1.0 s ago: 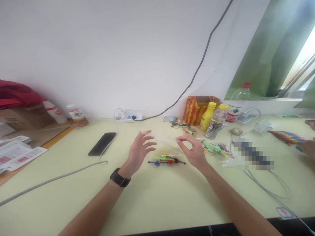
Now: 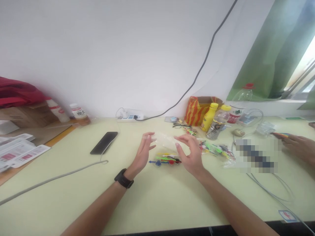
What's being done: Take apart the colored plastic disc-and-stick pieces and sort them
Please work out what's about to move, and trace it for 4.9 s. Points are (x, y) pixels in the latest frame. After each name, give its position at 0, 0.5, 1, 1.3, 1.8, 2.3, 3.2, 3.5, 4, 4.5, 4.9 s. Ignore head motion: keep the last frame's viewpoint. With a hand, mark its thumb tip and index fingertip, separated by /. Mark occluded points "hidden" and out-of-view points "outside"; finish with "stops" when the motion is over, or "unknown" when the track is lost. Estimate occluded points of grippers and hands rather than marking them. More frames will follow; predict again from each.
clear plastic zip bag: (164, 143) (163, 146) (164, 148) (164, 150) (165, 150) (167, 152) (168, 154) (166, 153) (157, 145) (154, 143) (146, 141)
left hand: (149, 136)/(155, 135) (146, 135)/(154, 135) (154, 141)/(161, 136) (150, 139)/(160, 136) (148, 140)/(160, 135) (157, 148)/(158, 130) (161, 150)/(159, 132) (159, 146)/(158, 132) (145, 134)/(148, 126) (154, 139)/(145, 128) (137, 131)/(141, 131)
right hand: (179, 144)/(178, 138) (174, 150)/(168, 148) (173, 170)/(164, 144) (178, 171)/(163, 147) (185, 170)/(162, 147) (166, 197)/(158, 151) (163, 201)/(161, 151) (161, 198)/(159, 150) (166, 163)/(158, 149) (164, 167)/(155, 153) (172, 156)/(170, 150)

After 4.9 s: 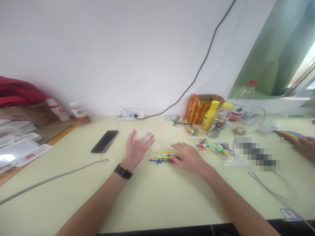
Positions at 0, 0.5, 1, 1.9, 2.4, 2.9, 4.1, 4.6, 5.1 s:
clear plastic zip bag: (147, 140) (145, 140) (146, 139) (149, 141) (157, 144) (161, 146) (156, 132) (153, 135) (157, 137)
yellow disc-and-stick piece: (166, 153) (166, 151) (168, 142) (166, 146) (170, 139) (170, 138) (146, 138) (150, 142) (155, 149)
white disc-and-stick piece: hidden (171, 154) (174, 144) (172, 145) (175, 140) (175, 141) (150, 136) (154, 140) (160, 148)
green disc-and-stick piece: (165, 157) (165, 157) (165, 157) (165, 157) (165, 157) (165, 157) (165, 157) (162, 151) (170, 120)
red disc-and-stick piece: (171, 161) (171, 161) (171, 161) (171, 161) (171, 161) (171, 161) (171, 161) (170, 157) (172, 131)
black disc-and-stick piece: (178, 159) (178, 159) (178, 159) (178, 159) (178, 159) (178, 159) (178, 159) (178, 159) (175, 135)
left hand: (137, 130)/(141, 130) (134, 130)/(138, 132) (138, 130)/(138, 131) (148, 132)/(146, 133) (139, 130)/(150, 136) (161, 145)/(164, 136) (151, 139)/(151, 134) (154, 141)/(155, 141) (161, 150)/(160, 145)
right hand: (173, 155)/(170, 149) (177, 152)/(173, 154) (180, 142)/(178, 142) (175, 144)/(174, 144) (180, 139)/(179, 138) (181, 138)/(182, 138) (169, 133)/(168, 132) (169, 162)/(171, 157) (171, 132)/(173, 135)

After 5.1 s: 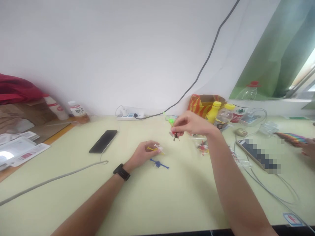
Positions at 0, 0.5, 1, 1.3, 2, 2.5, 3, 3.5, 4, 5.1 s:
green disc-and-stick piece: (171, 121) (171, 103) (148, 126) (137, 137) stops
red disc-and-stick piece: (173, 132) (167, 115) (162, 142) (162, 144) hidden hidden hidden hidden hidden (159, 143)
black disc-and-stick piece: (176, 136) (170, 155) (170, 155) (170, 155) (171, 157) (172, 154) (157, 123) (161, 146) (158, 144) (166, 150)
blue disc-and-stick piece: (158, 164) (158, 164) (158, 164) (158, 164) (158, 164) (158, 164) (158, 164) (158, 164) (158, 164) (165, 128)
right hand: (172, 133)/(174, 135) (166, 112)/(166, 115) (159, 125)/(158, 128) (162, 121)/(161, 124) (173, 159)/(170, 157) (173, 158)/(171, 155) (159, 123)/(160, 123) (162, 129)/(160, 131) (161, 169)/(162, 166) (171, 124)/(166, 124)

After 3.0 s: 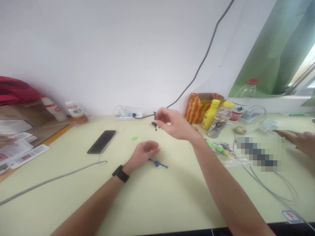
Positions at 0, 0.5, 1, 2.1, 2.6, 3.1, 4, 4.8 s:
black disc-and-stick piece: (155, 123) (160, 146) (157, 144) (164, 150) (165, 150) (165, 149) (165, 148) (164, 147)
blue disc-and-stick piece: (157, 163) (157, 163) (157, 164) (163, 128) (159, 135) (162, 130) (157, 133) (156, 144)
right hand: (157, 122)/(157, 123) (160, 129)/(158, 131) (160, 169)/(161, 166) (169, 124)/(164, 124) (166, 131)/(161, 133) (168, 127)/(162, 130) (164, 129)/(158, 131) (163, 138)/(161, 142)

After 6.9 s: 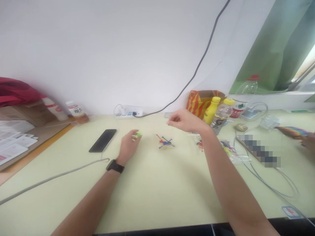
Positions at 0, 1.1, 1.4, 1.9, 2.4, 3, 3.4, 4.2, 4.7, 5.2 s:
clear plastic zip bag: (164, 136) (168, 136) (169, 135) (170, 130) (171, 141) (169, 154) (173, 157) (176, 148) (172, 158) (169, 158)
yellow disc-and-stick piece: (162, 144) (167, 143) (167, 141) hidden hidden (167, 161) (173, 169) (172, 170) (171, 170) (166, 170)
white disc-and-stick piece: hidden hidden hidden hidden hidden (170, 161) (177, 167) (175, 168) (174, 169) (172, 169)
green disc-and-stick piece: (139, 134) (169, 130) (169, 137) (170, 133) (171, 143) (168, 152) (173, 156) (177, 151) (173, 158) (169, 157)
red disc-and-stick piece: (161, 141) (165, 139) (165, 137) (166, 134) (167, 142) (168, 151) (168, 157) (166, 159) (165, 160) (162, 158)
black disc-and-stick piece: (167, 143) (172, 141) (173, 141) (174, 137) (174, 147) (174, 158) (180, 164) (183, 154) (178, 165) (175, 165)
blue disc-and-stick piece: (165, 143) (169, 142) (169, 141) (170, 137) (168, 148) (168, 157) (175, 163) (177, 155) (172, 165) (168, 163)
left hand: (141, 135)/(140, 132) (169, 129)/(170, 131) (173, 127)/(172, 125) (169, 126)/(167, 127) (169, 141)/(167, 126) (164, 142)/(165, 144) (167, 148)/(166, 152) (163, 154)/(162, 151) (164, 150)/(161, 155) (163, 143)/(164, 141)
right hand: (169, 124)/(172, 128) (178, 127)/(173, 127) (179, 126)/(175, 125) (181, 121)/(180, 122) (174, 140)/(172, 132) (177, 142)/(181, 145) (177, 142)/(176, 146) (182, 137)/(181, 142) (176, 142)/(176, 146) (178, 143)/(177, 142)

